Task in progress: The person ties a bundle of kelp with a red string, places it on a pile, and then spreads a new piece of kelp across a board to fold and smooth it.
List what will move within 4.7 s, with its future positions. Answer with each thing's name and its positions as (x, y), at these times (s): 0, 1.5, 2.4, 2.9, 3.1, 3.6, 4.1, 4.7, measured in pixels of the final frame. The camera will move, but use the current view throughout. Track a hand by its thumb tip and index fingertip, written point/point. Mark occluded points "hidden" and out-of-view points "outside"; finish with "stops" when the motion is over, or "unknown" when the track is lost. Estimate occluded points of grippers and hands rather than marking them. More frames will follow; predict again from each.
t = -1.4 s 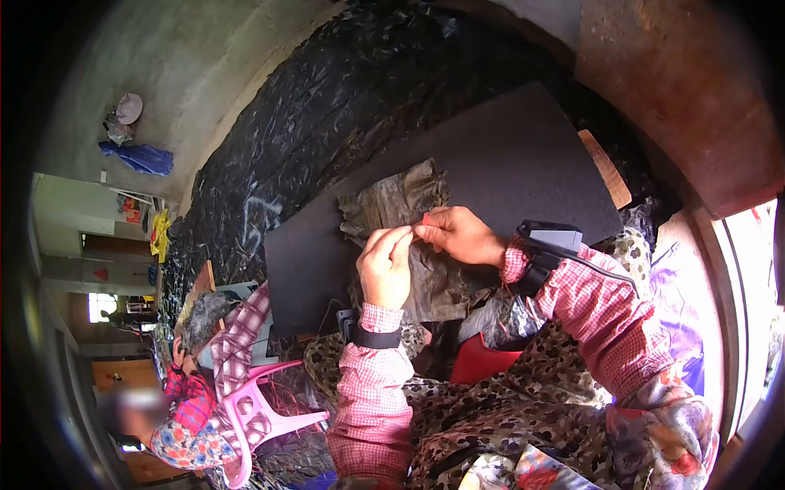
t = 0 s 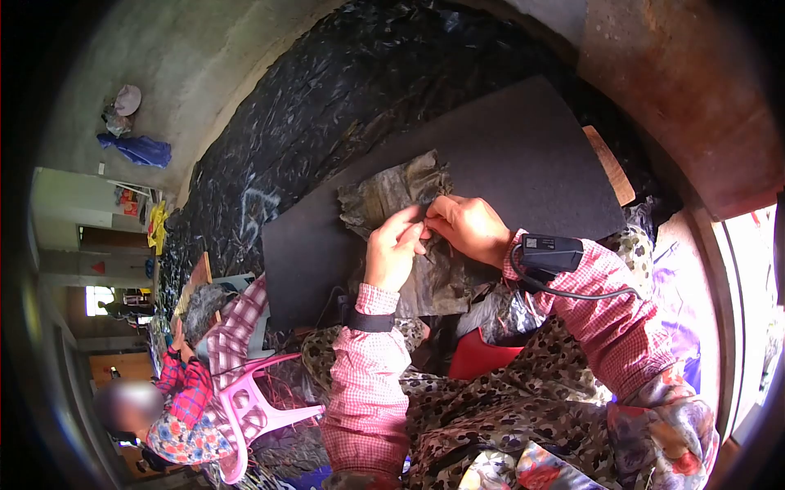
red string: (424, 218) (418, 236) stops
left hand: (418, 225)/(422, 219) (372, 262)/(366, 264) (366, 267)/(348, 240) (406, 264)/(385, 234) stops
right hand: (433, 224)/(433, 217) (443, 265)/(437, 252) (462, 202)/(458, 188) (451, 247)/(443, 239) (442, 256)/(441, 245) (437, 231)/(440, 217) (431, 196)/(445, 189) (433, 192)/(437, 189)

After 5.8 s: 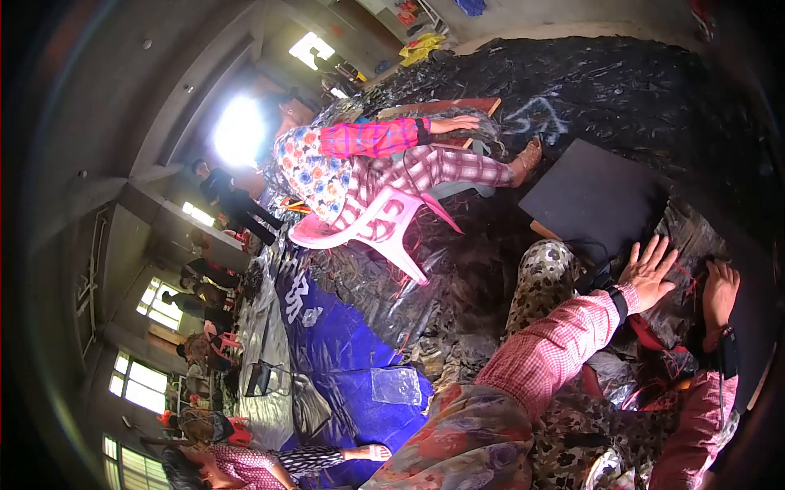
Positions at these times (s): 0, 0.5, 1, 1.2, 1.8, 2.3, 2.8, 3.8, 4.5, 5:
left hand: (670, 288)/(673, 250) (667, 292)/(667, 253) (656, 312)/(663, 274) (658, 301)/(662, 264) (681, 251)/(681, 223) (612, 307)/(614, 304) (641, 302)/(639, 309) (641, 295)/(641, 304) (641, 296)/(639, 301) (647, 290)/(640, 292)
right hand: (717, 276)/(714, 261) (714, 279)/(715, 267) (682, 316)/(688, 294) (689, 311)/(697, 292) (698, 281)/(710, 260) (653, 335)/(663, 306) (655, 316)/(663, 296) (649, 314)/(659, 291) (675, 335)/(689, 311) (674, 348)/(691, 313)

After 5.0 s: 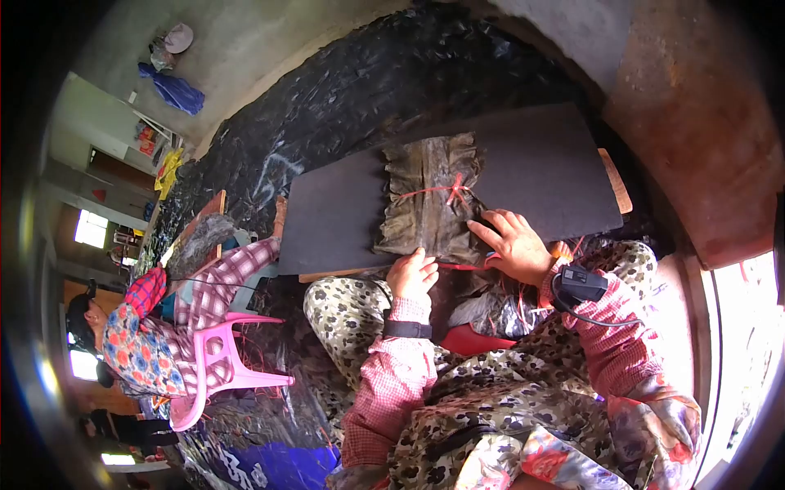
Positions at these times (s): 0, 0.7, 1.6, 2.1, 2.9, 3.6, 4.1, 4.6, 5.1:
folded kelp bundle: (434, 198) (442, 211) (291, 235) (238, 318) outside (414, 425) (392, 434) (371, 439) (369, 438)
red string: (454, 189) (464, 202) hidden hidden hidden hidden (411, 421) stops
left hand: (420, 247)/(419, 252) (428, 264)/(431, 267) (247, 229)/(250, 223) (170, 366)/(174, 352) (362, 487)/(362, 476) (410, 424)/(409, 424) (391, 439)/(383, 438) (443, 415)/(435, 414) (404, 428)/(397, 426)
right hand: (490, 262)/(475, 224) (509, 266)/(504, 234) (510, 242)/(507, 222) (513, 225)/(508, 216) (519, 218)/(515, 210) (531, 211)/(529, 201) (525, 225)/(523, 214) (531, 231)/(531, 221) (541, 231)/(541, 221)

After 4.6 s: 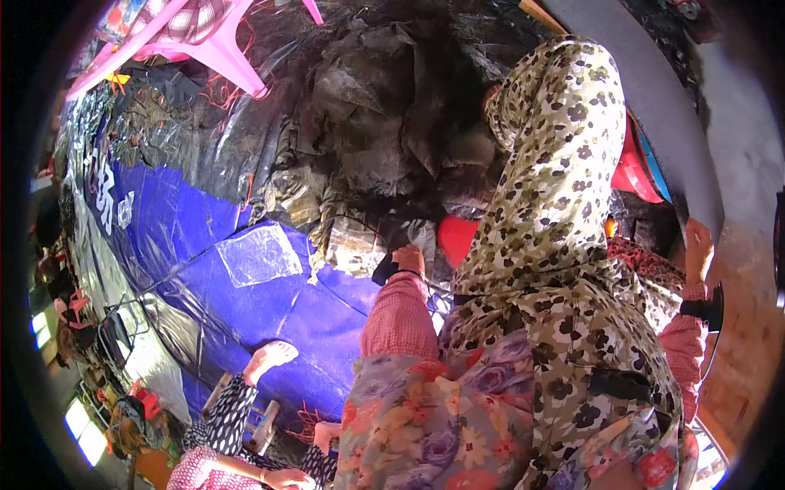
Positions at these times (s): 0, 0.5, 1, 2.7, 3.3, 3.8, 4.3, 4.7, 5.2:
folded kelp bundle: (374, 245) (401, 248) (401, 248) (401, 248) (401, 248) (401, 248) hidden hidden hidden
long kelp sheet: hidden hidden hidden hidden hidden hidden hidden (684, 154) (701, 176)
left hand: (418, 259)/(407, 251) (364, 243)/(356, 235) (285, 194)/(282, 183) unknown
right hand: (692, 226)/(692, 220) (688, 231)/(689, 225) (692, 230)/(693, 223) (647, 249)/(643, 248) (732, 197)/(722, 192) unknown

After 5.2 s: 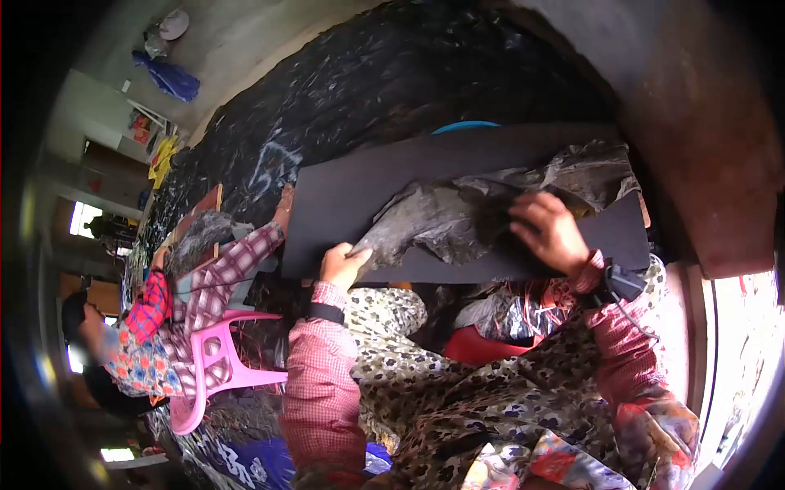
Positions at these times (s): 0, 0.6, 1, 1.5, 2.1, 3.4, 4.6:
long kelp sheet: (491, 211) (496, 221) (504, 222) (531, 226) (527, 206) (524, 191) (554, 190)
left hand: (366, 251)/(357, 255) (352, 239)/(340, 226) (341, 234)/(341, 233) (486, 278)/(492, 273) (486, 219)/(489, 196) (348, 238)/(347, 230) (550, 150)/(545, 147)
right hand: (518, 228)/(517, 210) (519, 257)/(517, 250) (581, 201)/(570, 185) (559, 156)/(567, 156) (573, 206)/(573, 195) (531, 250)/(532, 228) (564, 240)/(567, 224)

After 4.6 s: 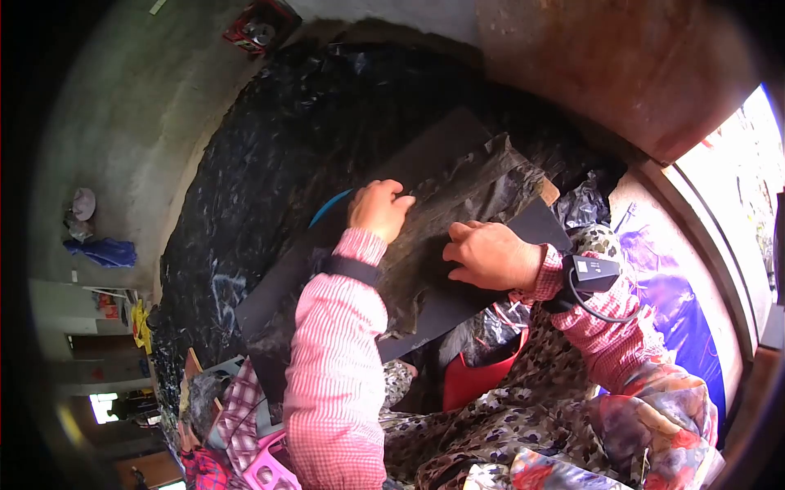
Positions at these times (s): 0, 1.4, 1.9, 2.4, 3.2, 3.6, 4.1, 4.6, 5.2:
long kelp sheet: (423, 233) (407, 226) (428, 217) (421, 218) (392, 256) (408, 259) (406, 262) (348, 288) (348, 288)
left hand: (400, 193)/(395, 191) (501, 218)/(500, 202) (495, 245)/(506, 235) (497, 256)/(504, 244) (309, 367)/(302, 353) (302, 362)/(306, 357) (341, 259)/(334, 252) (235, 412)/(232, 401) outside
right hand: (458, 277)/(455, 258) (540, 171)/(535, 163) (522, 134)/(522, 127) (513, 107)/(515, 105) (433, 309)/(416, 295) (431, 315)/(425, 301) (439, 316)/(440, 300) (429, 326)/(420, 312) (443, 402)/(438, 398)

